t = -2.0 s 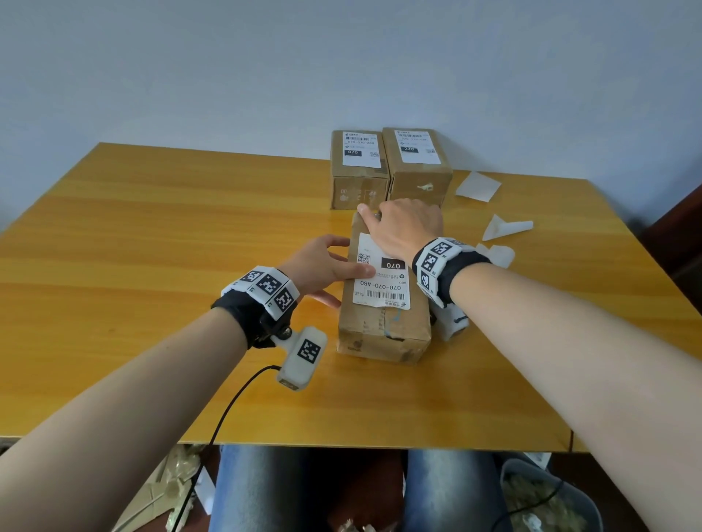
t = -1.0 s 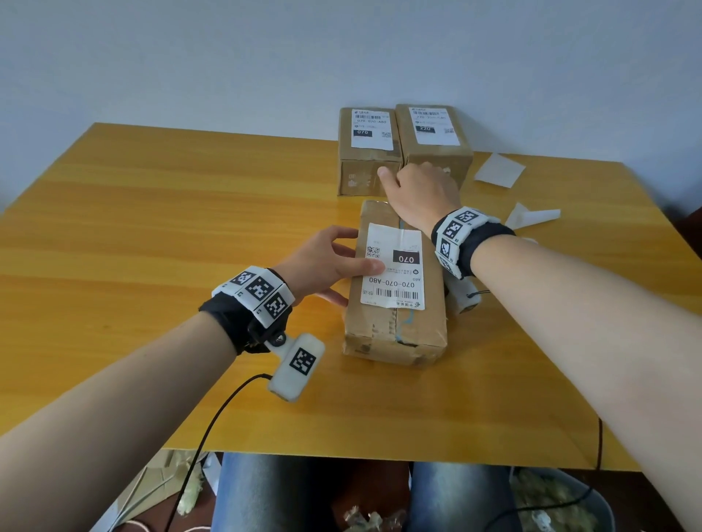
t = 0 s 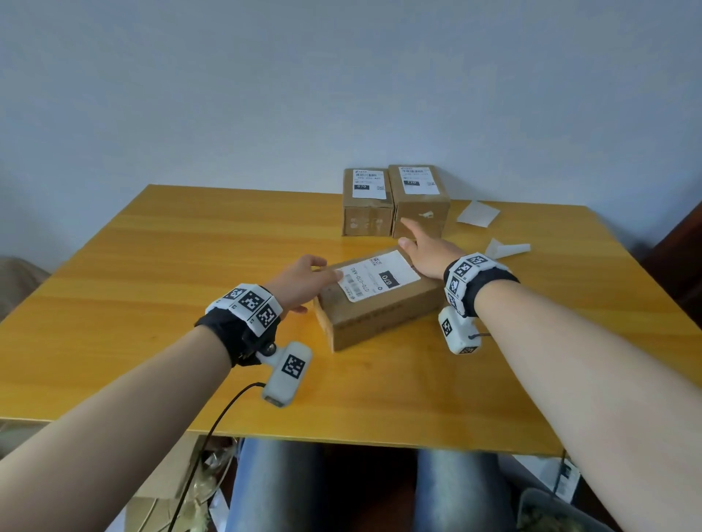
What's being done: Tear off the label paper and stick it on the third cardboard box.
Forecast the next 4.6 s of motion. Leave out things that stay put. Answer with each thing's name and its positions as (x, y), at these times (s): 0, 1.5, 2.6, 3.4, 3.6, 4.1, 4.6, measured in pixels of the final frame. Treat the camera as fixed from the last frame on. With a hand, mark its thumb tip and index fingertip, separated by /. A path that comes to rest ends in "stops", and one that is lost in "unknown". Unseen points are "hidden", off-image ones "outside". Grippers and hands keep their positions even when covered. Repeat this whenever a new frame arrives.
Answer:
cardboard box with white label: (378, 294) (359, 296) (356, 298) (356, 299) (357, 298) (358, 295) (372, 299)
left hand: (340, 270)/(326, 262) (349, 230)/(344, 219) (342, 244)/(339, 250) (336, 218)/(338, 218) (341, 212)/(341, 213) (343, 246)/(330, 251) (408, 310)/(376, 275)
right hand: (403, 236)/(404, 218) (373, 266)/(377, 271) (374, 269)/(379, 277) (371, 274)/(383, 273) (370, 275)/(378, 233) (369, 271)/(367, 245) (383, 271)/(365, 250)

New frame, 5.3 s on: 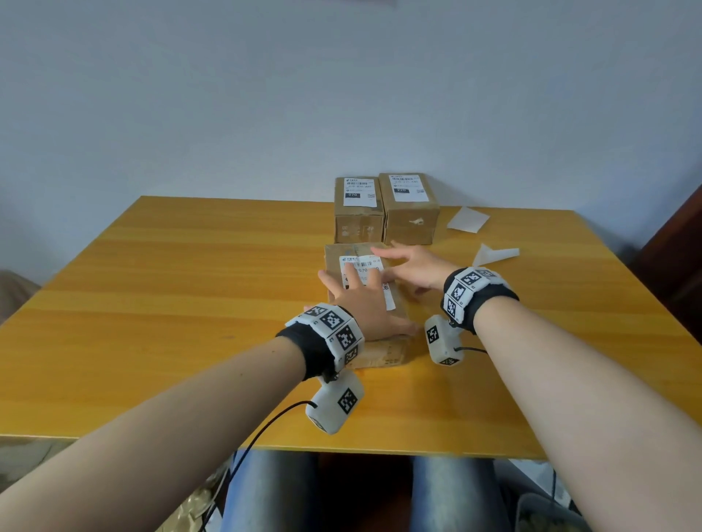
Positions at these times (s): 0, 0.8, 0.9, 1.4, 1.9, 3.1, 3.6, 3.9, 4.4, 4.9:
cardboard box with white label: (365, 304) (352, 277) (353, 289) (349, 305) (346, 309) stops
left hand: (422, 327)/(374, 275) (307, 272)/(343, 270) (304, 266)/(337, 270) (313, 232)/(303, 217) (357, 256)/(340, 242) (343, 247)/(328, 249) (331, 242)/(332, 238) (329, 237)/(330, 239) (339, 226)/(327, 243) (331, 228)/(331, 235)
right hand: (371, 273)/(367, 250) (376, 271)/(396, 254) (371, 273)/(390, 251) (363, 308)/(375, 313) (356, 313)/(372, 325) (350, 284)/(368, 294) (349, 287)/(367, 299) stops

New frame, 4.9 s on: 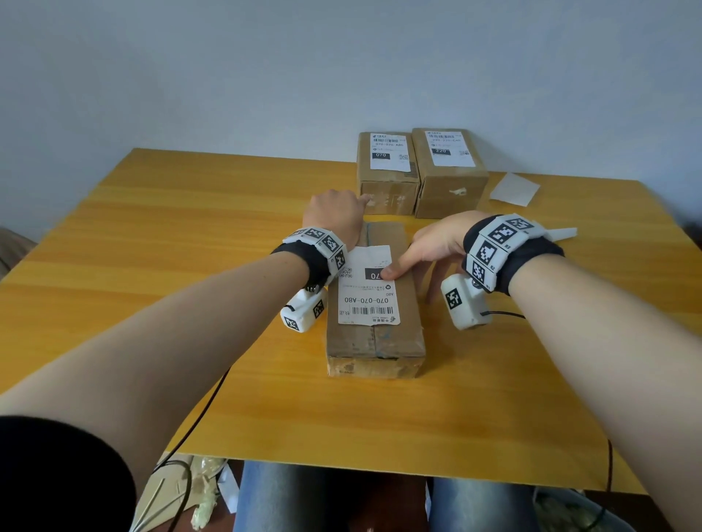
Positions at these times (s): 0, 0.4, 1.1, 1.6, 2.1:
cardboard box with white label: (374, 301) (372, 299) (298, 254) (283, 204) (333, 168)
left hand: (357, 198)/(355, 205) (354, 186)/(347, 224) (249, 223)/(218, 245) (273, 225)/(285, 237) (340, 179)/(340, 200)
right hand: (380, 281)/(395, 290) (380, 276)/(399, 290) (428, 211)/(439, 222) (434, 212)/(439, 222) (484, 207)/(496, 199)

